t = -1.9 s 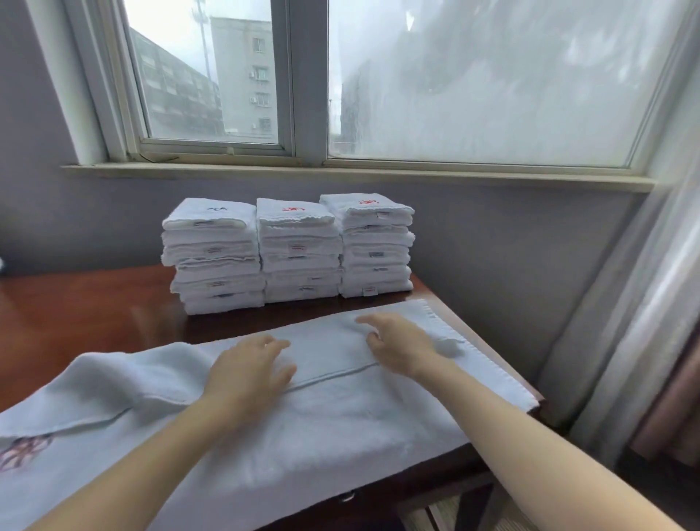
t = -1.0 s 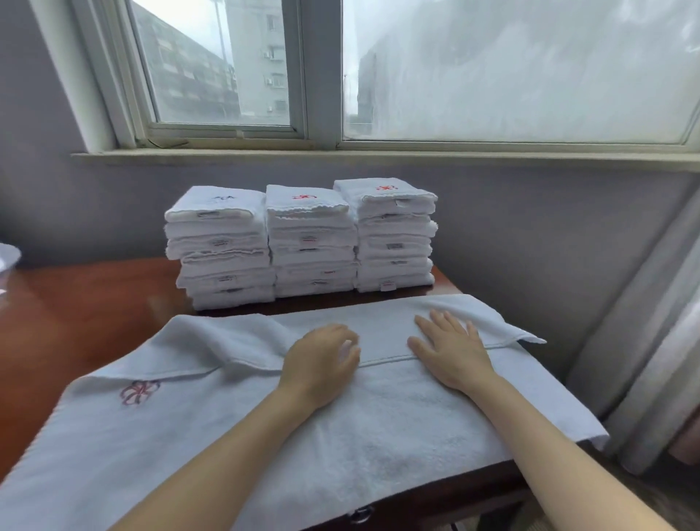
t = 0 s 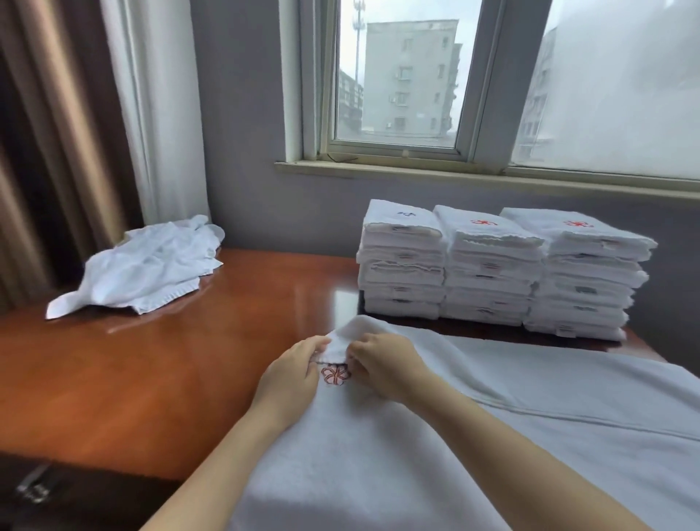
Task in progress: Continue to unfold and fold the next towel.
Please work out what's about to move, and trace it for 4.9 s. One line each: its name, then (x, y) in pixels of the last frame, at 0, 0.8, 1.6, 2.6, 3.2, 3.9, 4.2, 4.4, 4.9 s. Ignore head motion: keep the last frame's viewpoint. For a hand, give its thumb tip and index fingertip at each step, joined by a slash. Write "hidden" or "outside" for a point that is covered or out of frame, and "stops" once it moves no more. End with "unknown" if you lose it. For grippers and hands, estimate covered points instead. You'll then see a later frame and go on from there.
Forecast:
white towel with red flower emblem: (492, 432) (454, 408) (470, 427) (427, 413) (426, 407) (452, 408) (452, 408) (450, 410) (441, 411)
left hand: (307, 366)/(328, 340) (261, 309)/(271, 316) (338, 361)/(333, 335) (303, 346)/(298, 324) (547, 392)/(541, 358) (593, 378)/(578, 375) (592, 381)/(585, 372) (593, 381)/(588, 367) (586, 381)/(575, 378)
right hand: (354, 361)/(356, 362) (275, 317)/(273, 312) (356, 370)/(369, 341) (341, 351)/(340, 334) (581, 380)/(570, 355) (614, 376)/(610, 346) (610, 375)/(601, 351) (624, 364)/(610, 332) (605, 376)/(591, 360)

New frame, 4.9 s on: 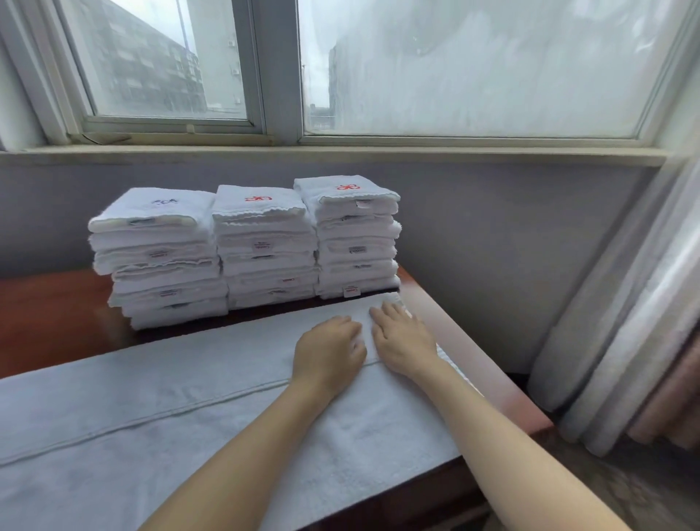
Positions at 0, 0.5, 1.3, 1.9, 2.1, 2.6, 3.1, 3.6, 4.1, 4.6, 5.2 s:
white towel with red flower emblem: (230, 416) (201, 432) (153, 487) (196, 381) (210, 378) (216, 377) (218, 405) (228, 409) (181, 429) (142, 447) (176, 417)
left hand: (357, 337)/(354, 335) (346, 413)/(348, 369) (314, 462)/(304, 468) (274, 314)/(272, 320) (281, 318)/(288, 316) (288, 324)/(294, 319) (325, 336)/(328, 322) (118, 461)/(121, 421) outside outside outside
right hand: (378, 324)/(372, 312) (376, 389)/(361, 372) (398, 454)/(378, 441) (401, 300)/(388, 301) (389, 305)/(369, 291) (323, 332)/(324, 311) (372, 344)/(365, 326) (189, 428)/(165, 417) outside outside outside

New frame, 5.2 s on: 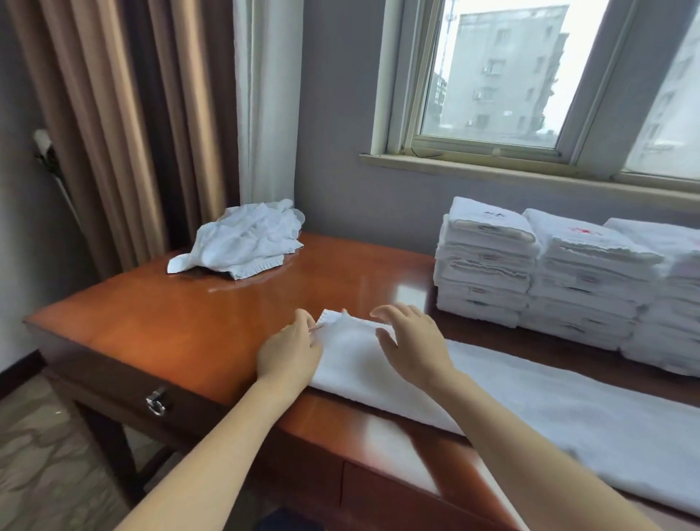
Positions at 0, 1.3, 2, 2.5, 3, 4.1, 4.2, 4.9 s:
white towel with red flower emblem: (498, 400) (484, 398) (469, 396) (473, 396) (465, 391) (413, 378) (411, 378) (396, 375)
left hand: (311, 332)/(308, 327) (370, 349)/(364, 323) (634, 440)/(624, 404) (688, 459)/(677, 419) outside (461, 377)/(461, 362) (455, 374)/(448, 335) (483, 382)/(484, 350)
right hand: (381, 328)/(372, 315) (426, 378)/(412, 355) (679, 438)/(666, 410) outside outside (521, 376)/(519, 359) (511, 391)/(514, 359) (522, 388)/(517, 355)

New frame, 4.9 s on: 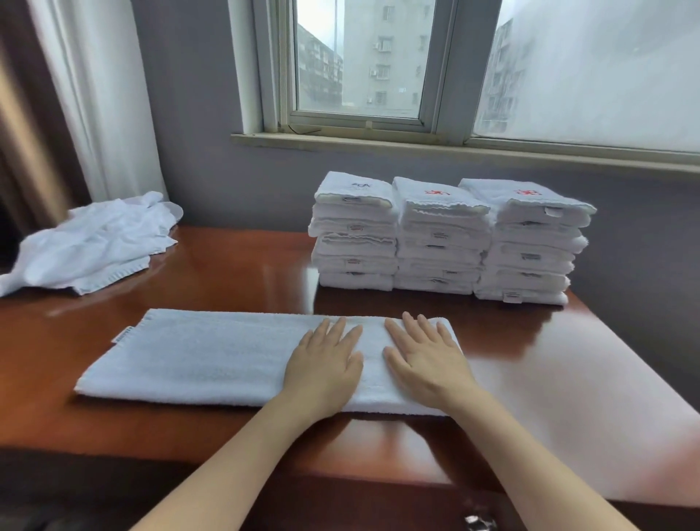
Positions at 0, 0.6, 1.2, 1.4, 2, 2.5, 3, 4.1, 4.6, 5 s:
white towel with red flower emblem: (273, 361) (303, 364) (298, 360) (295, 359) (297, 361) (309, 361) (375, 343) (374, 360) (377, 374) (358, 369)
left hand: (356, 347)/(357, 317) (209, 357)/(197, 326) (137, 352)/(114, 350) (132, 351)/(121, 353) (129, 359)/(89, 362) (193, 298)/(176, 268) (344, 279)/(343, 255) (369, 345)/(358, 312) (354, 361)/(343, 308) (315, 356)/(302, 326)
right hand: (389, 345)/(387, 315) (237, 359)/(246, 323) (182, 359)/(188, 340) (182, 361)/(188, 340) (181, 363)/(185, 342) (201, 281)/(189, 289) (402, 295)/(393, 281) (402, 328)/(403, 311) (410, 353)/(416, 334) (401, 362)/(403, 328)

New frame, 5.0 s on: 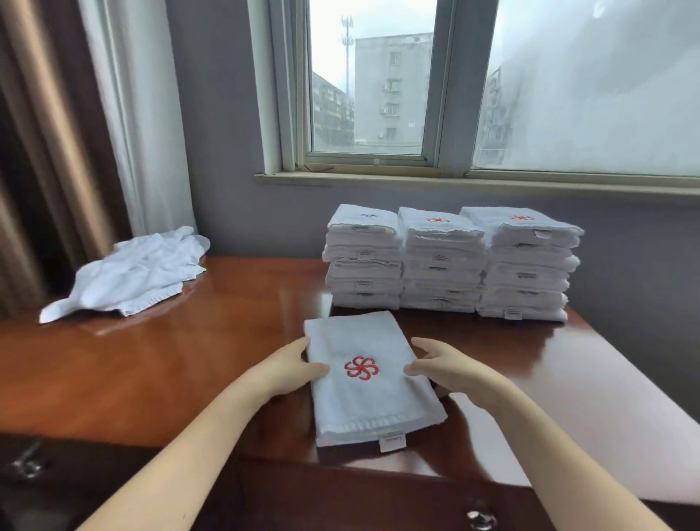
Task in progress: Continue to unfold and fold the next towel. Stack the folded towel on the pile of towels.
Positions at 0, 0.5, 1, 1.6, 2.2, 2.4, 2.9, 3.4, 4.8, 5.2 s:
white towel with red flower emblem: (366, 378) (365, 376) (363, 378) (359, 244) (368, 192) (371, 202) (370, 215) (365, 208) stops
white towel: (140, 268) (140, 268) (140, 268) (140, 268) (140, 268) (140, 268) (140, 268) (140, 268) (126, 288) (128, 313)
left hand: (328, 366)/(317, 341) (318, 393)/(321, 343) (310, 411)/(322, 350) (300, 270)/(315, 210) (327, 192)/(333, 157) (333, 203)/(336, 173) (334, 210)/(337, 201) (190, 263)/(188, 245) (121, 302)/(110, 298) (74, 302)/(85, 310)
right hand: (406, 371)/(408, 342) (412, 384)/(407, 339) (416, 406)/(395, 349) (407, 280)/(395, 214) (397, 194)/(395, 160) (397, 205)/(395, 177) (396, 204)/(388, 196) (233, 253)/(216, 238) (132, 303)/(143, 287) (133, 325)/(146, 295)

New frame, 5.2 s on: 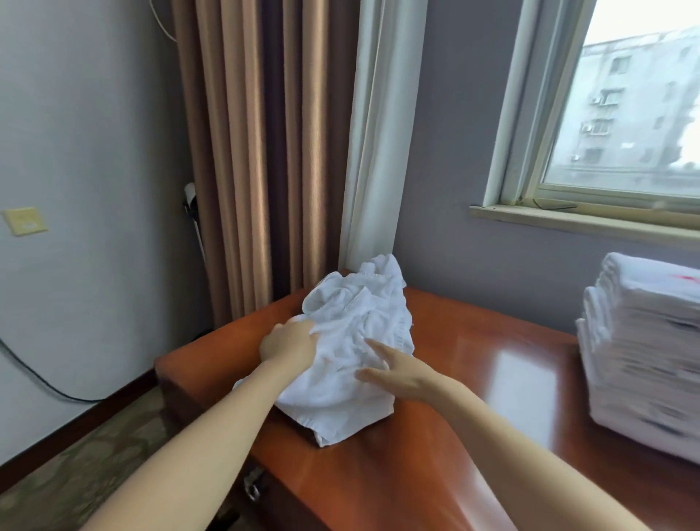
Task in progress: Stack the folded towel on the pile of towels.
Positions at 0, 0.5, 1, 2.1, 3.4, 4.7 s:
white towel: (345, 345) (392, 356) outside outside outside outside
left hand: (310, 326)/(314, 333) (457, 290)/(471, 284) outside/(653, 489) outside outside (527, 502)/(527, 496)
right hand: (357, 371)/(366, 334) (469, 302)/(464, 311) outside outside outside (554, 472)/(554, 473)

